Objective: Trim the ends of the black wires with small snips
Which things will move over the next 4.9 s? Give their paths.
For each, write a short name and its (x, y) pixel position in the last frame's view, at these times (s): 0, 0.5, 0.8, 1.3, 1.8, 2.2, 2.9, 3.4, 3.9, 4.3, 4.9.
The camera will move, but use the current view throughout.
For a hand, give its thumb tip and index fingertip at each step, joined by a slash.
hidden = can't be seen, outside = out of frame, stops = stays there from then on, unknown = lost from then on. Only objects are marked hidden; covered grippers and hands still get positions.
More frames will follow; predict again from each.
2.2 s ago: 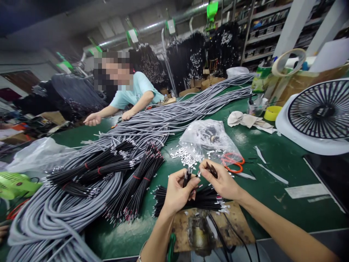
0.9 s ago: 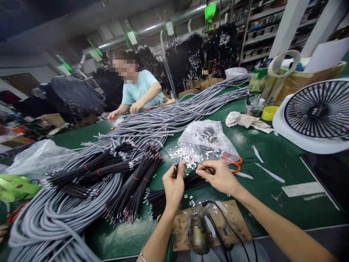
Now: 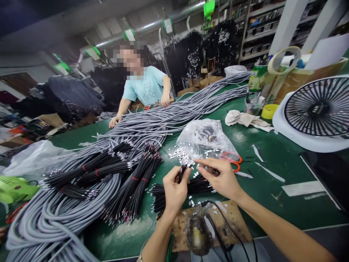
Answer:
small dark snips: (210, 170) (207, 177) (205, 172) (207, 173) (212, 169) (211, 170) (212, 168) (208, 174) (210, 170) (208, 167) (206, 173)
loose bunch of short black wires: (183, 192) (184, 195) (185, 194) (187, 195) (189, 198) (185, 195) (189, 196) (188, 197) (185, 193) stops
left hand: (190, 169)/(190, 175) (185, 170)/(188, 179) (186, 170)/(187, 176) (191, 172)/(190, 175) (194, 174)/(196, 187) (195, 172)/(192, 179) (194, 171)/(193, 179) (188, 169)/(189, 179) (191, 173)/(191, 177) (190, 173)/(190, 175) (189, 173)/(189, 174)
right hand: (199, 168)/(192, 163) (202, 172)/(189, 164) (196, 170)/(190, 163) (197, 170)/(190, 167) (199, 168)/(200, 172) (198, 169)/(201, 175) (202, 165)/(197, 165) (199, 173)/(190, 166) (198, 171)/(193, 162) (198, 168)/(193, 159) (196, 171)/(189, 167)

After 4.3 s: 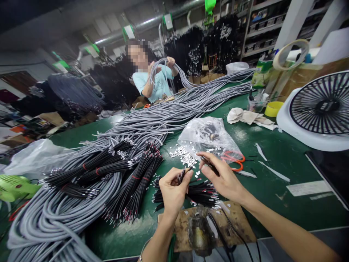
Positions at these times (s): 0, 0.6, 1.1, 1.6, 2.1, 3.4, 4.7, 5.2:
small dark snips: (210, 166) (208, 172) (209, 172) (212, 168) (212, 165) (213, 175) (213, 164) (217, 170)
loose bunch of short black wires: (187, 194) (186, 193) (186, 193) (188, 196) (188, 195) (191, 197) (190, 196) (192, 199)
left hand: (192, 172)/(192, 174) (191, 173)/(191, 173) (192, 171)/(191, 175) (191, 170)/(193, 182) (202, 177)/(197, 181) (190, 170)/(192, 179) (202, 177)/(200, 186) (196, 173)/(196, 186)
right hand: (201, 168)/(195, 158) (199, 170)/(191, 166) (199, 170)/(192, 165) (201, 168)/(195, 163) (200, 167)/(202, 171) (201, 173)/(192, 167) (201, 170)/(205, 176) (200, 171)/(202, 176)

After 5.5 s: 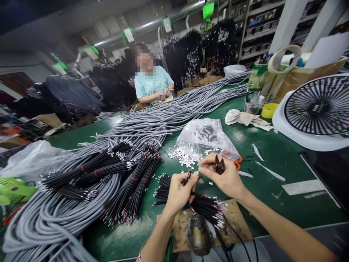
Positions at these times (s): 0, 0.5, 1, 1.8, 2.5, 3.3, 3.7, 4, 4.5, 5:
small dark snips: (219, 166) (214, 169) (212, 172) (207, 172) (209, 173) (217, 163) (210, 168) (213, 160) (208, 170) (208, 172)
loose bunch of short black wires: (190, 199) (190, 201) (190, 199) (186, 196) (186, 196) (186, 199) (188, 201) (187, 192) (188, 197) (187, 196)
left hand: (198, 172)/(201, 185) (204, 177)/(201, 182) (192, 173)/(193, 180) (189, 173)/(187, 177) (187, 170)/(189, 182) (193, 169)/(193, 184) (202, 179)/(200, 184) (201, 176)/(201, 180) (190, 172)/(193, 177) (192, 172)/(190, 171)
right hand: (200, 169)/(200, 169) (198, 169)/(198, 172) (200, 169)/(193, 166) (197, 171)/(189, 168) (198, 171)/(191, 171) (201, 166)/(201, 166) (197, 174)/(195, 174) (200, 162)/(203, 165) (197, 169)/(191, 165) (197, 169)/(191, 167)

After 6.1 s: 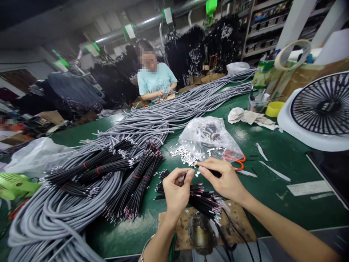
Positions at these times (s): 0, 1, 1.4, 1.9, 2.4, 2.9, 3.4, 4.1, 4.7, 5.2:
small dark snips: (212, 172) (216, 174) (215, 172) (215, 176) (217, 164) (216, 172) (211, 172) (216, 169) (222, 167) (215, 167)
loose bunch of short black wires: (190, 196) (191, 197) (191, 198) (190, 195) (194, 197) (192, 198) (193, 198) (194, 204) (189, 194) (189, 191)
left hand: (194, 170)/(194, 174) (199, 173)/(197, 176) (197, 172)/(198, 180) (196, 171)/(196, 172) (205, 175)/(199, 177) (194, 171)/(196, 176) (191, 170)/(194, 177) (198, 172)/(199, 189) (196, 169)/(195, 178) (205, 178)/(202, 181)
right hand: (201, 169)/(193, 165) (203, 171)/(203, 176) (204, 170)/(197, 169) (205, 175)/(203, 178) (202, 167)/(201, 170) (203, 170)/(195, 167) (200, 170)/(193, 165) (201, 169)/(202, 173) (205, 168)/(207, 173) (201, 167)/(203, 172)

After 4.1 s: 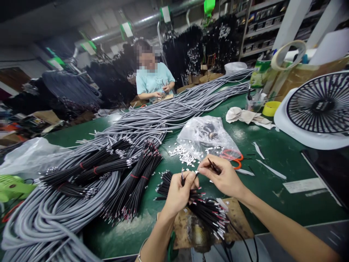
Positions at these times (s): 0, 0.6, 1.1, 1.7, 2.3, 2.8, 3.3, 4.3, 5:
small dark snips: (214, 167) (220, 166) (213, 165) (211, 168) (207, 169) (206, 172) (212, 166) (212, 171) (213, 165)
loose bunch of short black wires: (193, 202) (187, 192) (187, 190) (188, 195) (184, 192) (183, 192) (186, 197) (187, 197) (190, 195)
left hand: (196, 171)/(197, 188) (194, 168)/(194, 177) (203, 177)/(200, 180) (194, 170)/(193, 165) (189, 169)/(187, 170) (190, 169)/(187, 175) (194, 170)/(194, 177) (198, 171)/(197, 177) (197, 172)/(196, 173)
right hand: (199, 168)/(200, 172) (203, 167)/(205, 172) (199, 166)/(201, 170) (199, 166)/(194, 164) (197, 168)/(191, 160) (196, 170)/(189, 167) (199, 166)/(195, 160) (199, 168)/(202, 174) (202, 162)/(197, 165)

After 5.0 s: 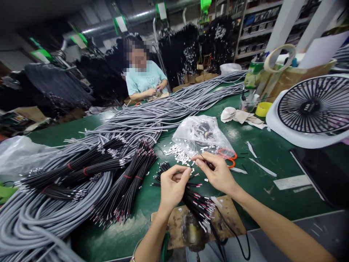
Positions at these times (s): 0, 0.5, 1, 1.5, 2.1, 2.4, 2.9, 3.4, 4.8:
small dark snips: (208, 164) (207, 171) (206, 170) (203, 169) (204, 170) (207, 167) (208, 170) (206, 169) (207, 167)
left hand: (193, 171)/(192, 172) (188, 170)/(187, 171) (187, 167)/(188, 171) (186, 167)/(186, 170) (184, 166)/(187, 177) (191, 168)/(192, 184) (193, 169)/(193, 177) (189, 168)/(189, 181) (189, 169)/(185, 173)
right hand: (197, 161)/(193, 164) (198, 171)/(187, 165) (197, 170)/(187, 162) (193, 168)/(186, 162) (195, 167)/(187, 164) (194, 167)/(195, 170) (196, 166)/(191, 167) (196, 168)/(190, 168) (197, 169)/(196, 172)

